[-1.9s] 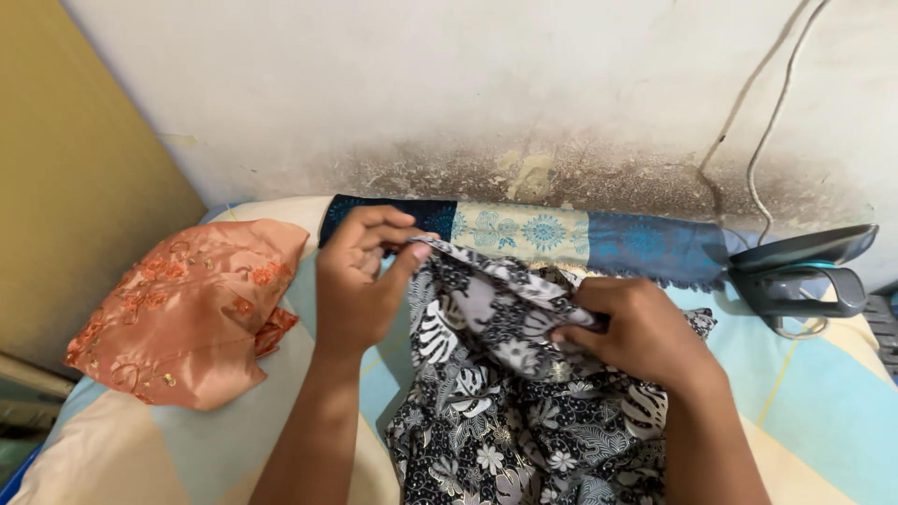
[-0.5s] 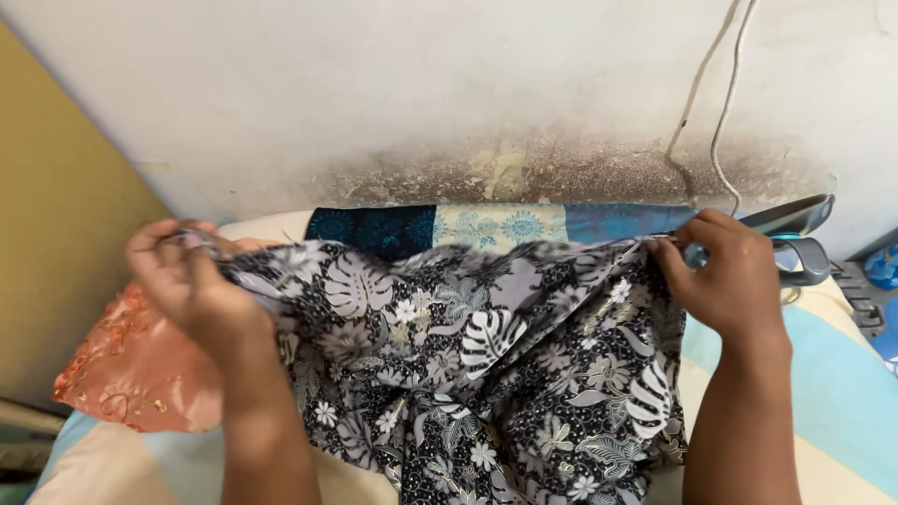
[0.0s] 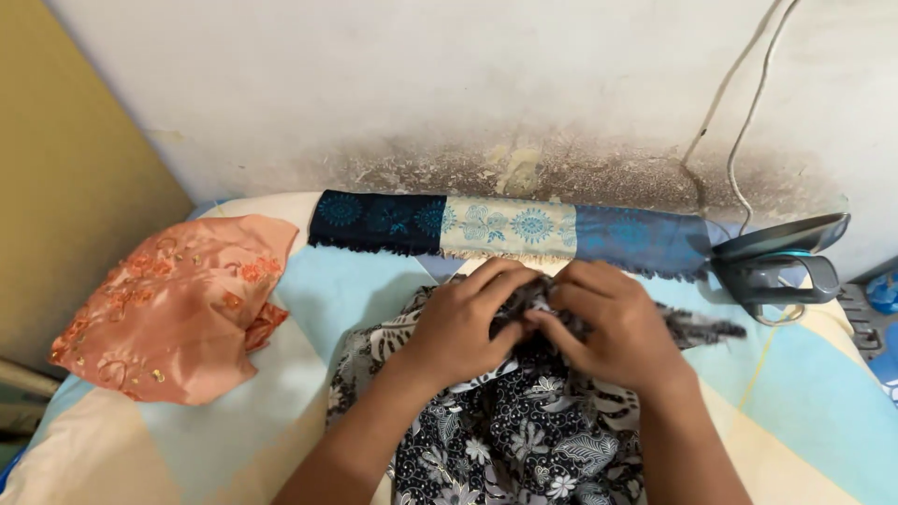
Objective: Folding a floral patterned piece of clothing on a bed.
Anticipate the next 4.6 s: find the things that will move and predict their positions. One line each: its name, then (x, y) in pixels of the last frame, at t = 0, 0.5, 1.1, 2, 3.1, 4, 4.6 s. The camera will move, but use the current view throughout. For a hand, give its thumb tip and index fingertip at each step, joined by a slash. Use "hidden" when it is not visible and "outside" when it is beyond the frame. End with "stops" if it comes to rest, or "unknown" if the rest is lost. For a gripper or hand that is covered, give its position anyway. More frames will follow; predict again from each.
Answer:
black and white floral garment: (505, 407) (501, 405) (488, 366) (506, 373) (512, 368) (515, 371) (525, 394)
left hand: (523, 324)/(530, 282) (463, 287)/(482, 271) (309, 230)/(313, 204) (373, 277)/(363, 264) (366, 265)/(356, 251) (373, 264)/(365, 232) (442, 278)/(470, 249)
right hand: (536, 318)/(553, 307) (540, 321)/(550, 306) (651, 292)/(650, 277) (780, 231)/(808, 202) (776, 230)/(793, 213) (832, 226)/(840, 225) (677, 262)/(657, 254)

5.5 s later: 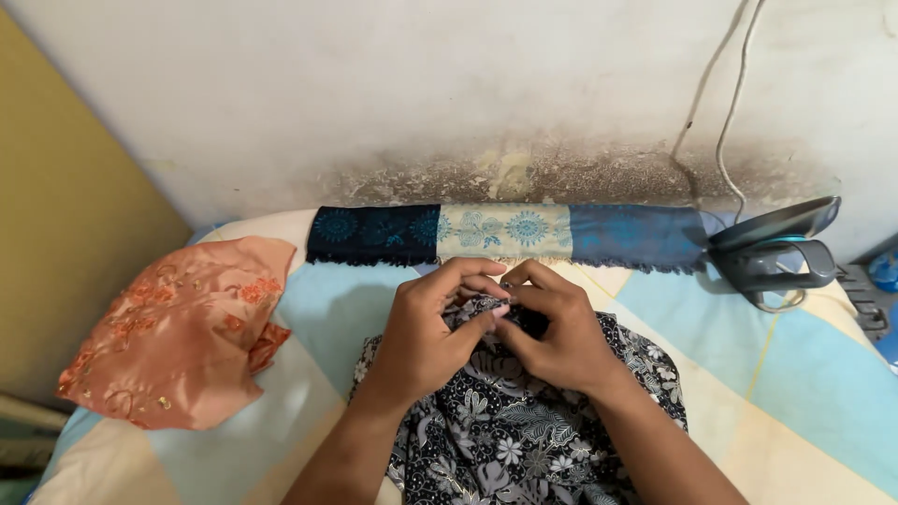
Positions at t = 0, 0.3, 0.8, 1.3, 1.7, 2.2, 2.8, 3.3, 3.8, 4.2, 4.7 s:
left hand: (500, 311)/(499, 271) (488, 299)/(483, 263) (478, 295)/(473, 262) (472, 286)/(467, 263) (478, 294)/(475, 260) (486, 303)/(486, 265) (472, 294)/(472, 262) (474, 296)/(473, 269) (483, 303)/(478, 277) (475, 293)/(465, 267) (484, 305)/(482, 279)
right hand: (495, 332)/(498, 303) (508, 313)/(512, 298) (511, 310)/(520, 296) (515, 309)/(522, 295) (516, 309)/(517, 287) (508, 311)/(515, 289) (500, 324)/(506, 308) (498, 321)/(506, 302) (501, 314)/(509, 302) (499, 329)/(503, 317) (493, 328)/(503, 299)

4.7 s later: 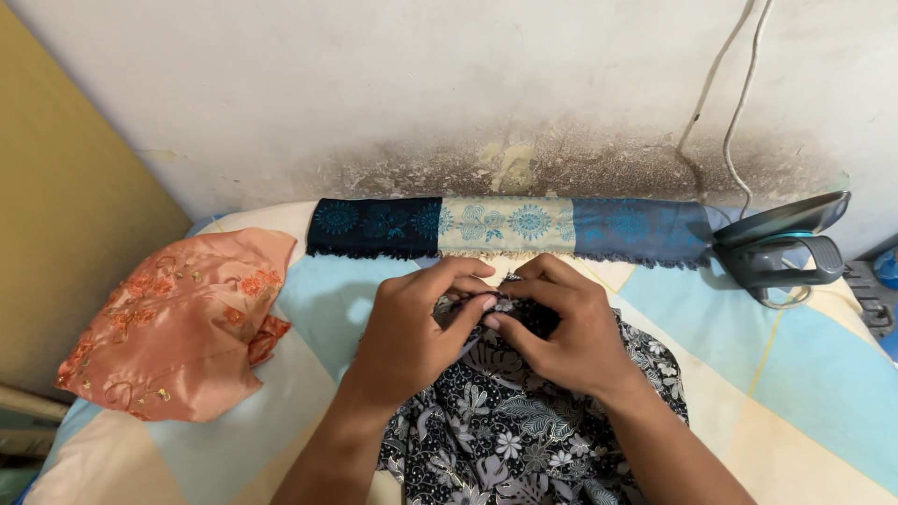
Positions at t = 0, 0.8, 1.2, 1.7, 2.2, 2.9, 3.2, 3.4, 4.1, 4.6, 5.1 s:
black and white floral garment: (516, 414) (513, 412) (514, 411) (513, 413) (510, 415) (510, 413) (507, 413) (506, 414) (504, 408) (469, 364) (479, 398)
left hand: (487, 298)/(485, 271) (481, 290)/(476, 267) (475, 288)/(470, 267) (476, 286)/(474, 266) (502, 312)/(472, 292) (486, 297)/(474, 289) (485, 295)/(473, 289) (484, 293)/(474, 289) (451, 269)/(445, 267) (126, 238)/(140, 240) (309, 221)/(312, 220)
right hand: (495, 321)/(505, 291) (506, 305)/(517, 294) (505, 307)/(520, 298) (504, 307)/(521, 301) (511, 311)/(520, 301) (504, 314)/(518, 304) (504, 312)/(518, 303) (503, 311)/(519, 302) (554, 310)/(540, 292) (768, 228)/(753, 216) (572, 281)/(579, 262)

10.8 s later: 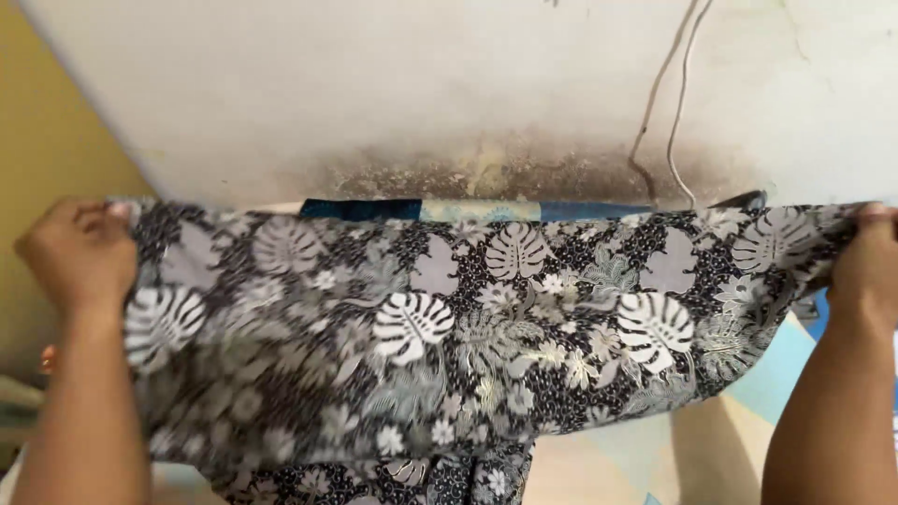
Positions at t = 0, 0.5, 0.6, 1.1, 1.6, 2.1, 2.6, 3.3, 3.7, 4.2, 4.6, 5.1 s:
black and white floral garment: (449, 330) (429, 368) (430, 377) (440, 382) (426, 354) (424, 354) (426, 353) (425, 356) (419, 355) (440, 314) (442, 322) (439, 315)
left hand: (117, 223)/(109, 224) (367, 185)/(357, 188) (427, 206)/(415, 208) (453, 234)/(449, 233) (434, 250)/(429, 243) (423, 276)/(419, 272) (358, 270)/(349, 264) (359, 261)/(351, 254) (277, 234)/(264, 239) (287, 231)/(280, 233) (294, 218)/(287, 215) (266, 216)/(255, 211)
right hand: (863, 207)/(854, 215) (596, 196)/(595, 198) (531, 214)/(531, 219) (465, 234)/(463, 236) (465, 261)/(447, 247) (452, 296)/(450, 265) (461, 286)/(470, 287) (460, 308)/(450, 281) (497, 289)/(492, 270) (655, 217)/(650, 199) (612, 227)/(623, 213) (604, 221)/(599, 206)

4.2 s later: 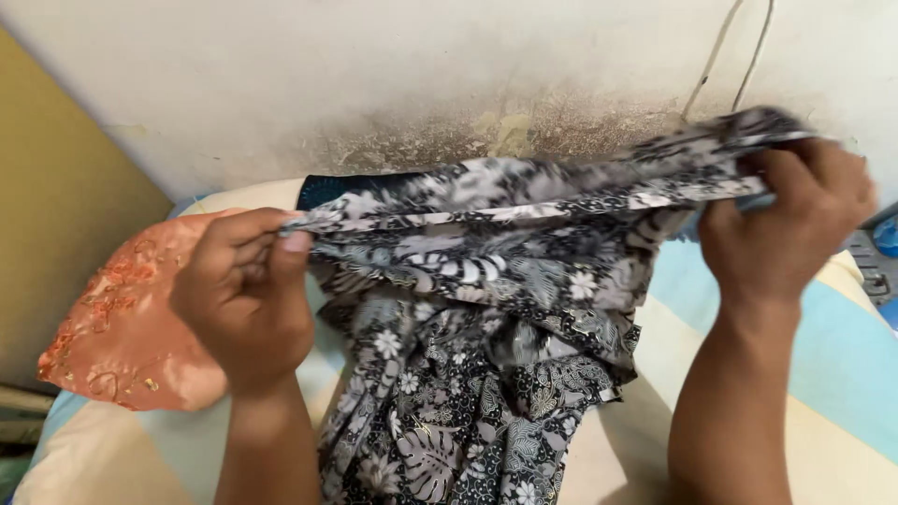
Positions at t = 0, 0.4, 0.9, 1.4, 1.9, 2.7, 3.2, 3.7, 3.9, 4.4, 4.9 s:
black and white floral garment: (477, 323) (478, 330) (475, 322) (459, 335) (475, 355) (475, 388) stops
left hand: (288, 227)/(280, 229) (297, 208)/(289, 204) (263, 205)/(250, 199) (203, 203)/(196, 201) (340, 224)/(351, 219) (490, 281)/(475, 275) (489, 280)/(477, 276) (485, 283)/(479, 271) (491, 295)/(485, 289) (513, 321)/(499, 288) (483, 276)/(469, 270)
right hand: (742, 200)/(738, 178) (683, 211)/(698, 193) (676, 205)/(672, 186) (653, 232)/(668, 205) (613, 208)/(633, 162) (513, 284)/(515, 256) (525, 268)/(519, 261) (520, 266)/(514, 251) (518, 259)/(518, 234) (506, 271)/(510, 244) (516, 275)/(520, 260)

